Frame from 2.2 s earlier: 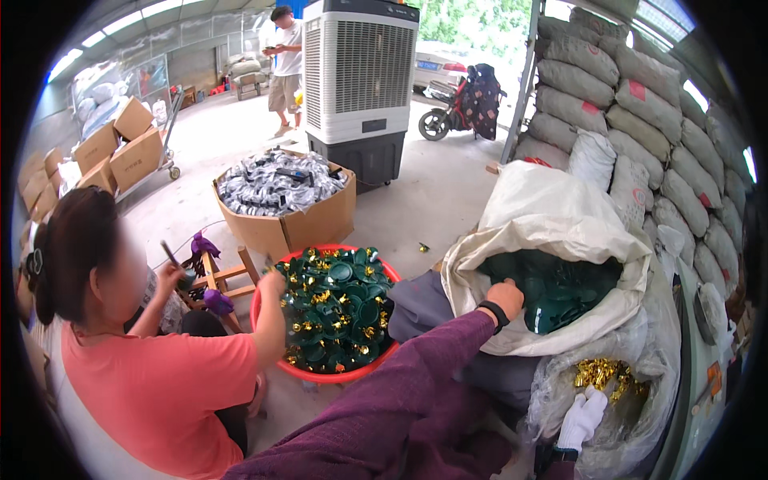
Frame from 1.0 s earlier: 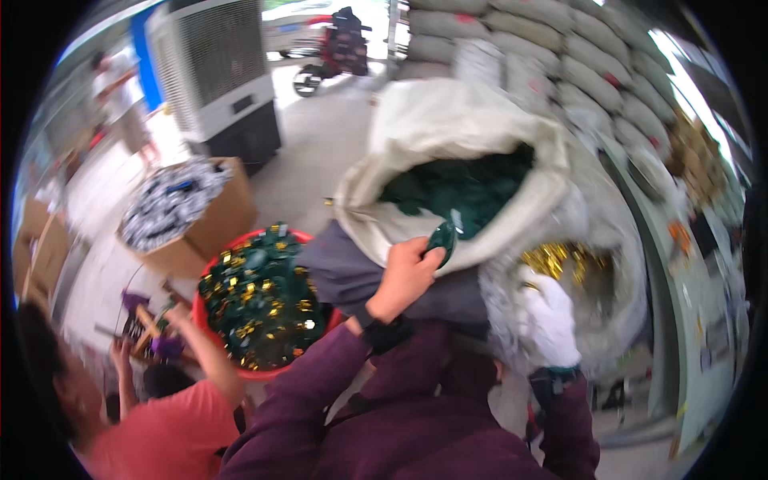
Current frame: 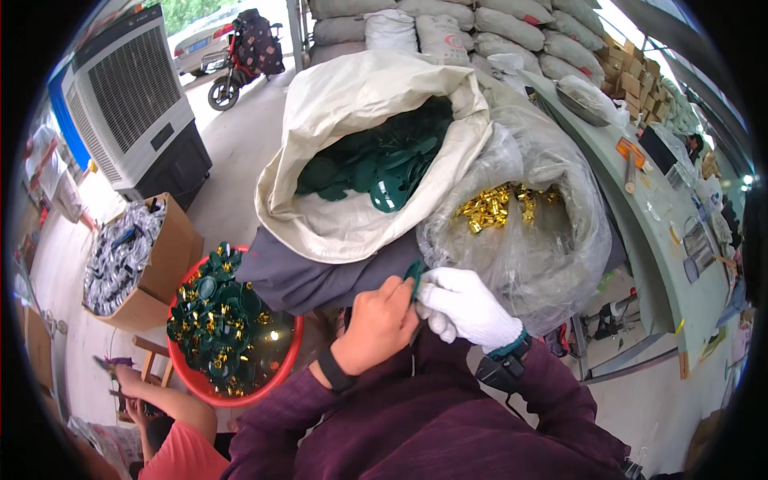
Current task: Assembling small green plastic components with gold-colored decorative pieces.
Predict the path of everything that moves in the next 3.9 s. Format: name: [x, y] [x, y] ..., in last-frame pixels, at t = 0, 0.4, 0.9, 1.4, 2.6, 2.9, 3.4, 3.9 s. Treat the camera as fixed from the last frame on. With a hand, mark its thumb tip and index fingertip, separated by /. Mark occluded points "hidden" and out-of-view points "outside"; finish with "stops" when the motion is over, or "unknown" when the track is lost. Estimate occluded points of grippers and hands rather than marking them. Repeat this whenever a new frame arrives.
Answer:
green plastic disc: [414, 278] [206, 289] [202, 285] [202, 285] hidden hidden hidden hidden
green plastic disc: hidden hidden hidden hidden [377, 252] [408, 273] [398, 279] hidden
gold decorative piece: hidden hidden hidden hidden [431, 258] [428, 276] hidden hidden
left hand: [408, 306]/[410, 288] [233, 287]/[228, 284] [326, 195]/[323, 184] [339, 191]/[323, 174] [380, 254]/[384, 255] [413, 290]/[418, 275] [396, 306]/[395, 272] [264, 252]/[256, 228]
right hand: [424, 292]/[416, 296] [472, 233]/[485, 210] [463, 235]/[468, 225] [460, 239]/[461, 227] [438, 264]/[426, 250] [432, 288]/[423, 267] [410, 290]/[409, 301] [475, 228]/[480, 211]

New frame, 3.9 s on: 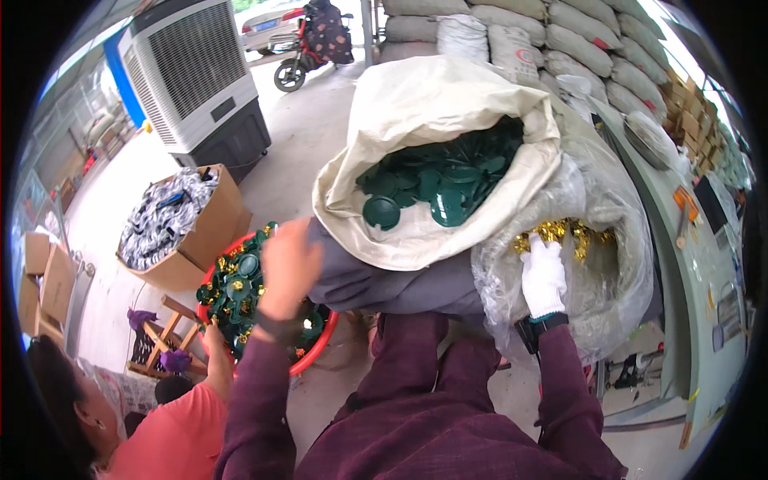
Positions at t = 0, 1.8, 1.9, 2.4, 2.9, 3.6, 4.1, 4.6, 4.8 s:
green plastic disc: [382, 212] [468, 301] [470, 301] [477, 304] [366, 262] hidden hidden hidden hidden
gold decorative piece: hidden [489, 306] [490, 303] [492, 304] [377, 278] hidden hidden hidden hidden
left hand: [312, 245]/[307, 220] [466, 319]/[470, 307] [467, 319]/[471, 307] [470, 327]/[480, 305] [356, 279]/[362, 271] [386, 195]/[377, 195] [385, 197]/[382, 200] [471, 305]/[478, 300] [470, 314]/[474, 311]
right hand: [527, 256]/[535, 239] [484, 316]/[488, 290] [486, 315]/[489, 289] [488, 313]/[494, 289] [511, 273]/[521, 258] [531, 256]/[545, 245] [541, 251]/[552, 244] [497, 308]/[492, 285] [490, 318]/[487, 294]

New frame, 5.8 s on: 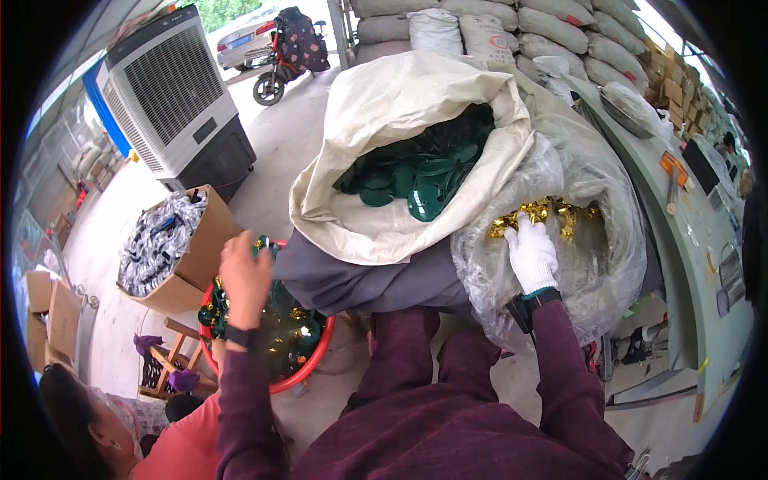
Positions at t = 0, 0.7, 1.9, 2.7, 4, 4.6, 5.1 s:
green plastic disc: [424, 204] [401, 186] [457, 303] [278, 272] hidden hidden hidden
left hand: [260, 252]/[250, 239] [422, 218]/[404, 201] [451, 330]/[452, 318] [283, 289]/[284, 285] [431, 206]/[424, 192] [190, 295]/[190, 291] [231, 326]/[228, 323]
right hand: [509, 234]/[522, 219] [513, 235]/[522, 224] [467, 313]/[459, 312] [494, 240]/[503, 220] [497, 240]/[505, 230] [516, 248]/[517, 231] [531, 258]/[532, 242]

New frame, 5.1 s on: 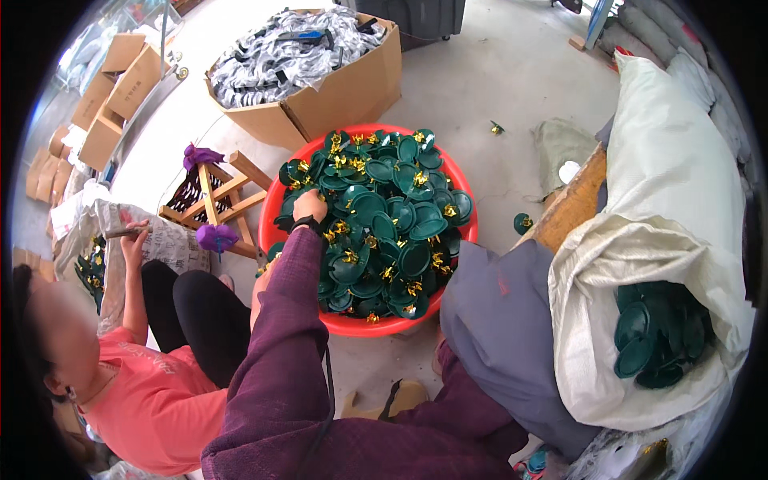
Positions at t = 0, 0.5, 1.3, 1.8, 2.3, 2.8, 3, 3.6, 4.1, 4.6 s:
green plastic disc: hidden hidden hidden hidden hidden [624, 333] [611, 432] [574, 475] outside [563, 436]
gold decorative piece: hidden hidden hidden hidden hidden [610, 465] [597, 477] outside outside [556, 450]
left hand: [322, 200]/[319, 192] [286, 200]/[290, 200] [145, 181]/[158, 177] [497, 180]/[508, 174] [617, 358]/[638, 343] [625, 338]/[616, 329] [601, 440]/[590, 434] outside outside [537, 446]/[543, 443]
right hand: [618, 438]/[632, 430] [625, 430]/[637, 423] [632, 404]/[642, 393] [615, 416]/[627, 405] [620, 445]/[628, 435] [614, 472]/[625, 457] outside/[615, 464] outside outside/[583, 475] [589, 476]/[586, 461]

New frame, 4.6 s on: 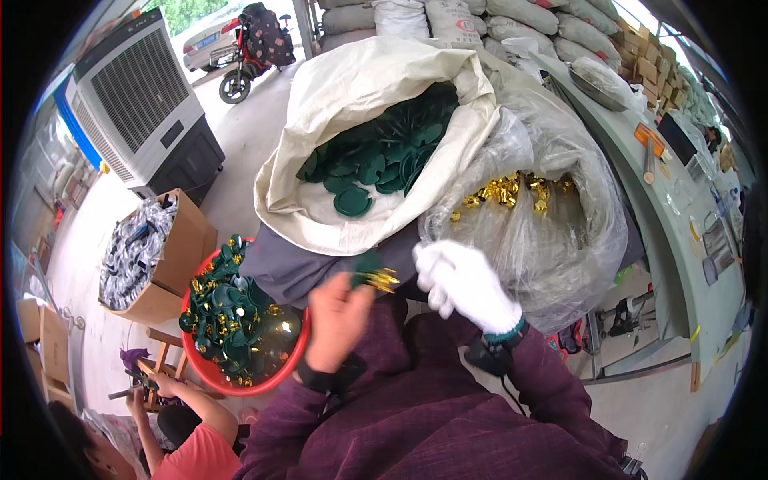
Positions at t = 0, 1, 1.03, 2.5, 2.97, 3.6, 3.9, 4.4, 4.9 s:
green plastic disc: [353, 202] [358, 192] [361, 196] [361, 197] [362, 196] [399, 228] [376, 227] [381, 229] [371, 229]
left hand: [360, 290]/[361, 284] [372, 208]/[359, 189] [373, 211]/[358, 194] [368, 216]/[351, 189] [371, 212]/[354, 187] [396, 242]/[389, 227] [372, 238]/[368, 220] [372, 234]/[369, 220] [363, 230]/[363, 219]
right hand: [433, 260]/[427, 261] [461, 231]/[458, 216] [461, 232]/[457, 216] [455, 230]/[457, 225] [447, 231]/[456, 225] [466, 251]/[460, 245] [450, 244]/[455, 240] [471, 248]/[473, 240] [478, 245]/[481, 237]

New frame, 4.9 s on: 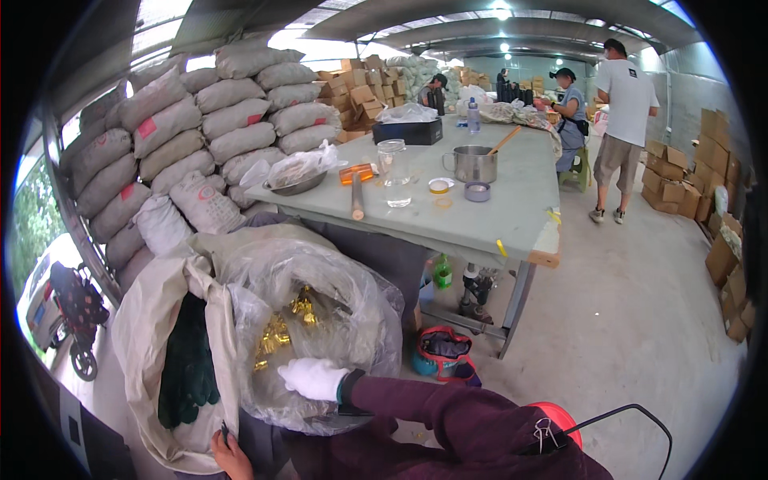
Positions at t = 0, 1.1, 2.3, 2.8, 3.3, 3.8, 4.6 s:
green plastic disc: [224, 433] [272, 442] hidden hidden hidden hidden hidden
left hand: [228, 436]/[223, 429] [286, 448]/[292, 448] outside [201, 410]/[195, 403] [227, 391]/[205, 374] [211, 403]/[204, 405] [220, 428]/[210, 429]
right hand: [294, 385]/[293, 378] [290, 440]/[272, 425] [291, 341]/[285, 320] [286, 351]/[284, 338] [278, 362]/[280, 359] [278, 361]/[284, 353] [295, 373]/[295, 365]

